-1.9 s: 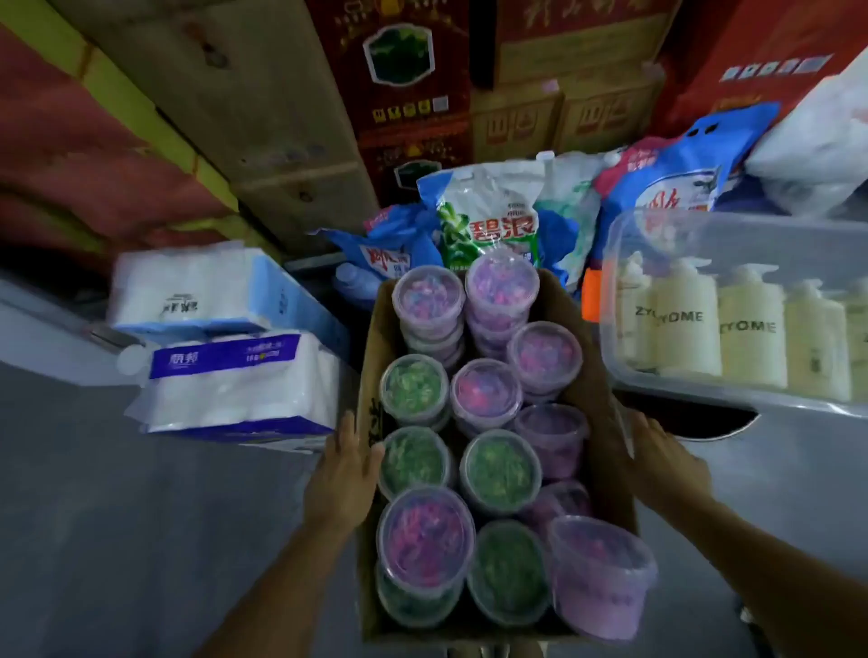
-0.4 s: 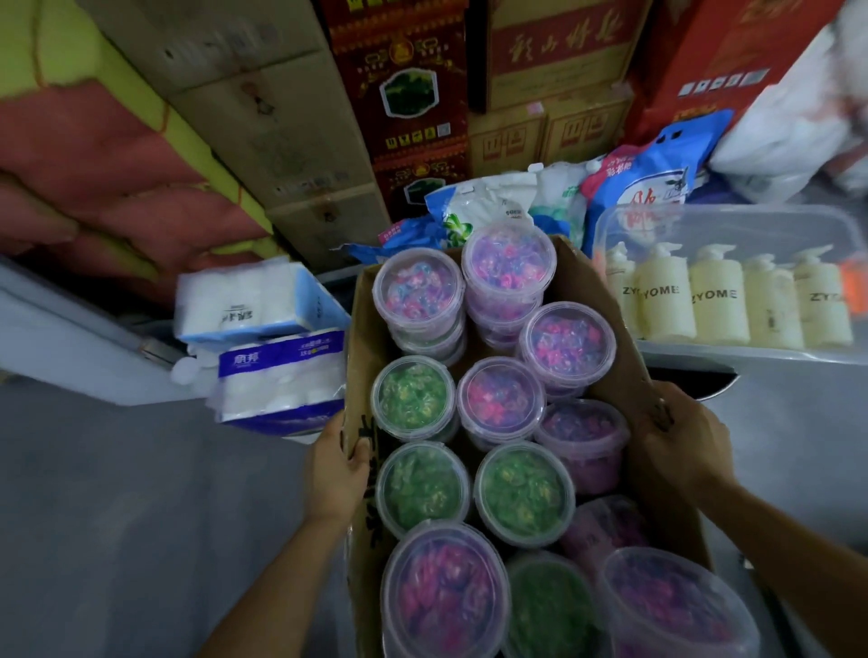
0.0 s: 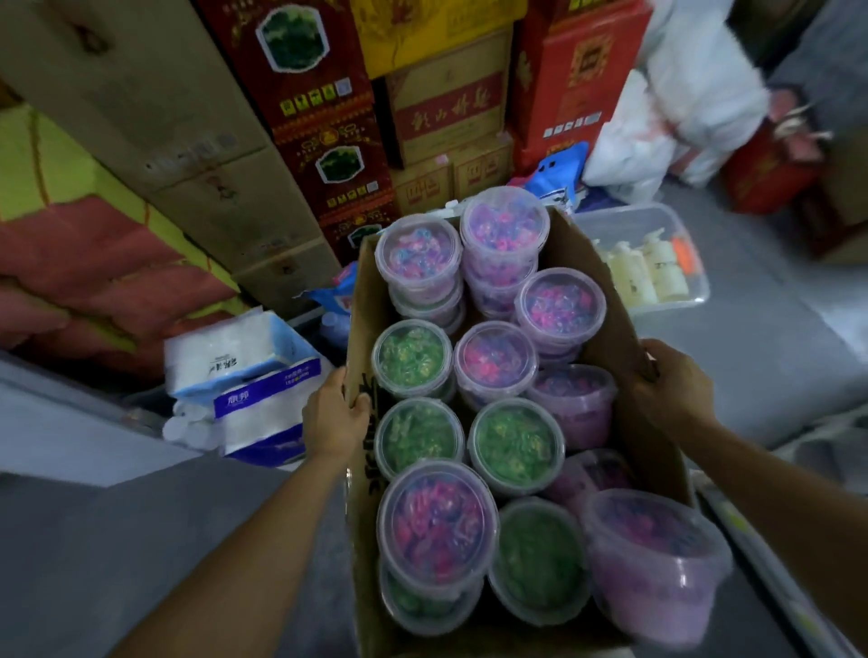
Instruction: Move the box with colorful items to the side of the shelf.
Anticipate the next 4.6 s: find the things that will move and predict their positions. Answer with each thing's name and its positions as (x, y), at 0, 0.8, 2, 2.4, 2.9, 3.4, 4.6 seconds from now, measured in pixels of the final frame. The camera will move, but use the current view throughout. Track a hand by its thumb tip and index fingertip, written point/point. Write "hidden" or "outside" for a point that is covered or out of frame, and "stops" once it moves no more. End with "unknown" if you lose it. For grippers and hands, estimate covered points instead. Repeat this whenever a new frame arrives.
open cardboard box of tubs: (513, 454) (701, 646) hidden hidden hidden hidden hidden
pink and purple tub with handle: (437, 529) outside outside hidden hidden hidden hidden
pink and purple tub: (656, 564) outside hidden hidden hidden hidden hidden
pink and purple tub: (418, 258) outside hidden hidden hidden hidden hidden
pink and purple tub: (505, 231) outside hidden hidden hidden hidden hidden
pink and purple tub: (495, 362) (834, 606) hidden hidden hidden hidden hidden
pink and purple tub: (560, 311) outside hidden hidden hidden hidden hidden
pink and purple tub: (499, 282) outside hidden hidden hidden hidden hidden
left hand: (362, 394)/(354, 381) (579, 445)/(582, 433) unknown
right hand: (627, 370)/(628, 351) outside unknown

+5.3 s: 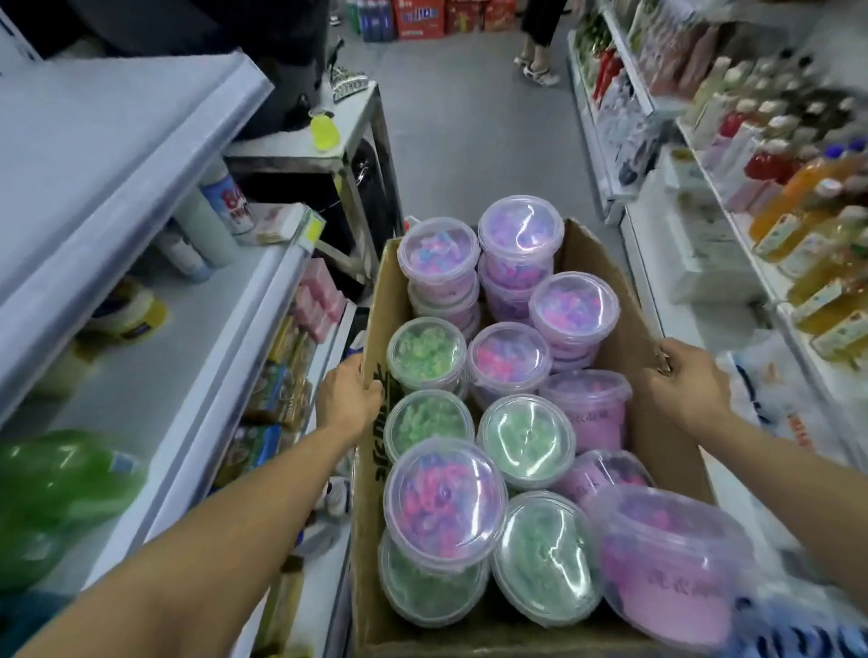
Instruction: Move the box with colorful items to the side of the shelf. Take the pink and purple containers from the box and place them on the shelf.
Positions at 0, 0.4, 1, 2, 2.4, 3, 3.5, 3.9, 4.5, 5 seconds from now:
open cardboard box of tubs: (523, 448) (494, 351) (467, 329) stops
pink and purple tub with handle: (445, 505) (433, 384) (415, 359) (418, 330) (421, 330) (376, 320) (60, 527) hidden hidden hidden
pink and purple tub: (670, 563) (579, 385) (521, 356) (504, 326) (508, 340) (448, 271) (178, 351) hidden hidden hidden
pink and purple tub: (438, 258) (433, 210) (427, 217) stops
pink and purple tub: (521, 236) (493, 200) (477, 210) stops
pink and purple tub: (509, 362) (481, 281) (462, 276) stops
pink and purple tub: (574, 313) (529, 252) (503, 254) stops
pink and purple tub: (515, 278) (488, 227) (471, 232) stops
left hand: (377, 386)/(374, 380) (385, 302)/(384, 296) (384, 288)/(381, 280) (396, 300)/(394, 318) (408, 325)/(401, 340) (346, 312)/(356, 322) outside/(20, 533) unknown
right hand: (650, 373)/(649, 369) (575, 281)/(577, 284) (538, 288)/(539, 285) (489, 311)/(501, 302) (501, 346)/(505, 333) (445, 263)/(439, 254) (177, 322)/(161, 304) unknown

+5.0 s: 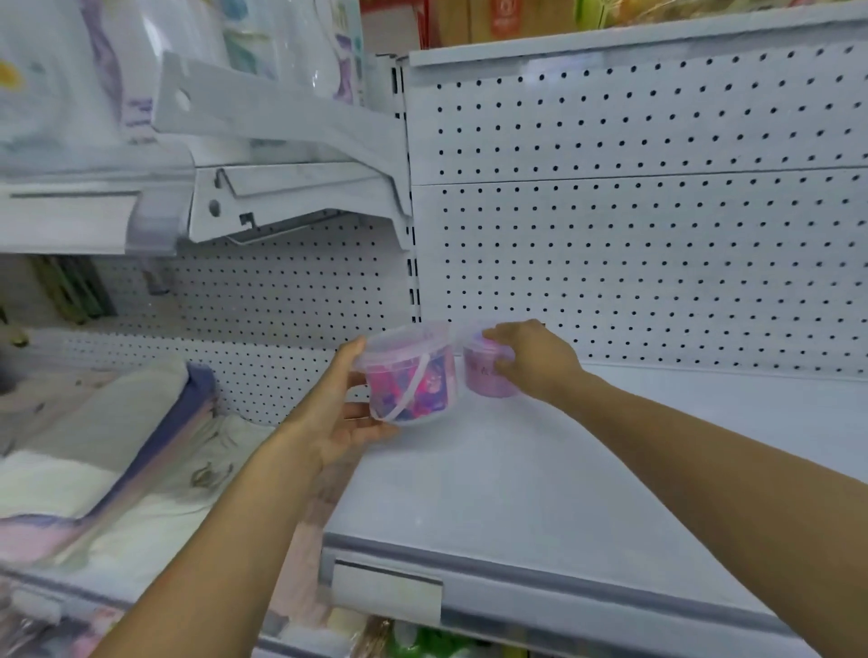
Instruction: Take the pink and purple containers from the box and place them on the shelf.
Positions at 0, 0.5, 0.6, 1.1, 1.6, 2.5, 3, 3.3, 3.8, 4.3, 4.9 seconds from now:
pink and purple tub with handle: (408, 373) (459, 380) (504, 373) (581, 380) (552, 359) (558, 349) stops
pink and purple tub: (490, 362) (483, 334) (482, 328) (492, 353) (468, 351) stops
left hand: (370, 341)/(390, 371) (422, 328)/(452, 372) (440, 315)/(449, 344) (472, 347)/(478, 331) (425, 379)/(437, 362) outside unknown
right hand: (505, 360)/(490, 342) (497, 424)/(479, 319) (539, 421)/(530, 327) (598, 391)/(592, 354) (571, 354)/(560, 326) outside unknown

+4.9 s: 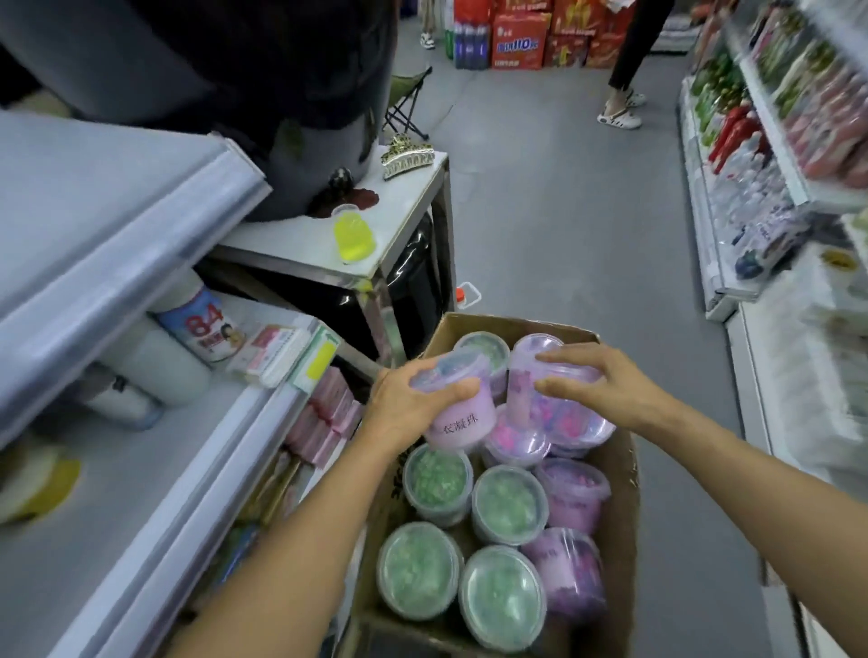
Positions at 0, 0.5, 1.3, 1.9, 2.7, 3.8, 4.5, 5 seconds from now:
pink and purple tub: (457, 399) outside hidden hidden hidden hidden hidden hidden
pink and purple tub: (549, 383) outside hidden hidden hidden hidden hidden hidden
right hand: (536, 387)/(532, 359) outside unknown

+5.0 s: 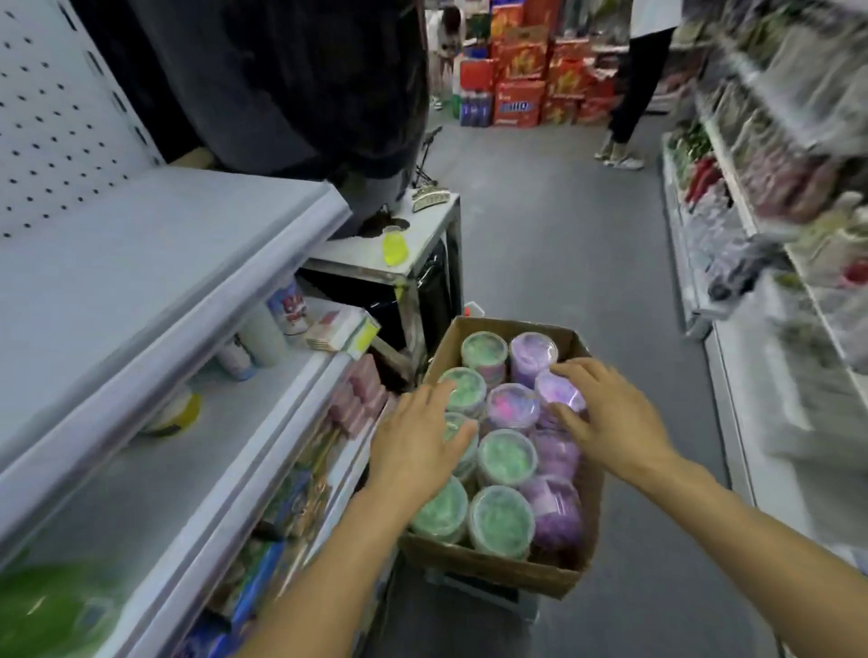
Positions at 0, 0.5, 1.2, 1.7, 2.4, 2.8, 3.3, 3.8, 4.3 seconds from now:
pink and purple tub: (513, 408) (513, 408) (511, 393) (427, 414) outside hidden hidden hidden hidden
pink and purple tub: (559, 391) (560, 386) (561, 392) (496, 396) outside hidden hidden hidden hidden
left hand: (476, 416)/(455, 375) (508, 405)/(489, 406) (503, 388)/(500, 400) (406, 409)/(405, 419) unknown
right hand: (553, 407)/(552, 374) (573, 415)/(568, 379) (577, 383)/(569, 374) (514, 382)/(503, 367) outside unknown

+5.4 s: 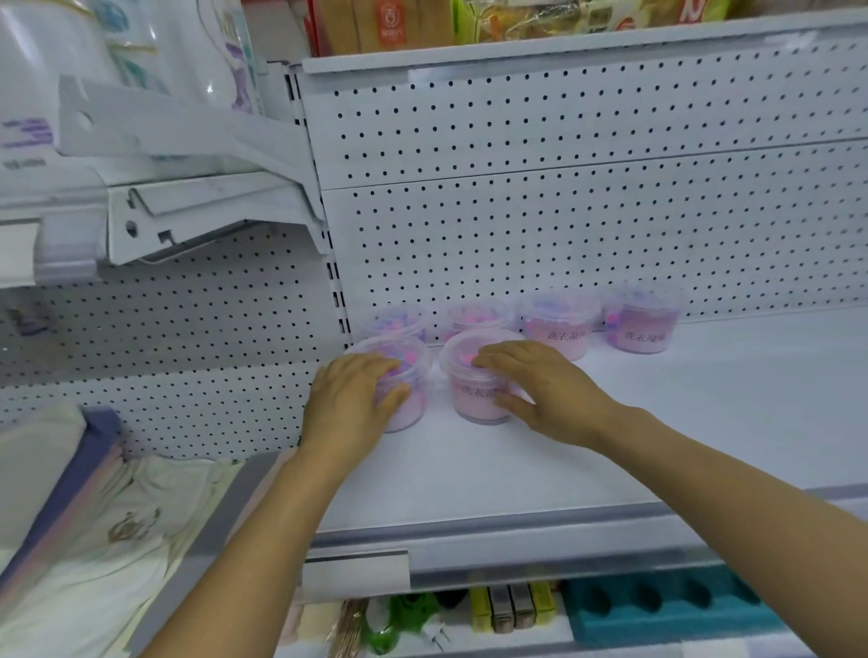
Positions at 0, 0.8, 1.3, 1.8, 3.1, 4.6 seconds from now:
pink and purple tub: (483, 376) hidden hidden hidden hidden (592, 408)
pink and purple tub: (393, 383) hidden hidden hidden hidden (492, 433)
pink and purple tub: outside outside outside outside outside (679, 484)
pink and purple tub: hidden outside outside outside outside (776, 412)
left hand: (405, 386)/(395, 365) outside outside outside outside (630, 467)/(630, 484)
right hand: (501, 400)/(480, 364) outside unknown

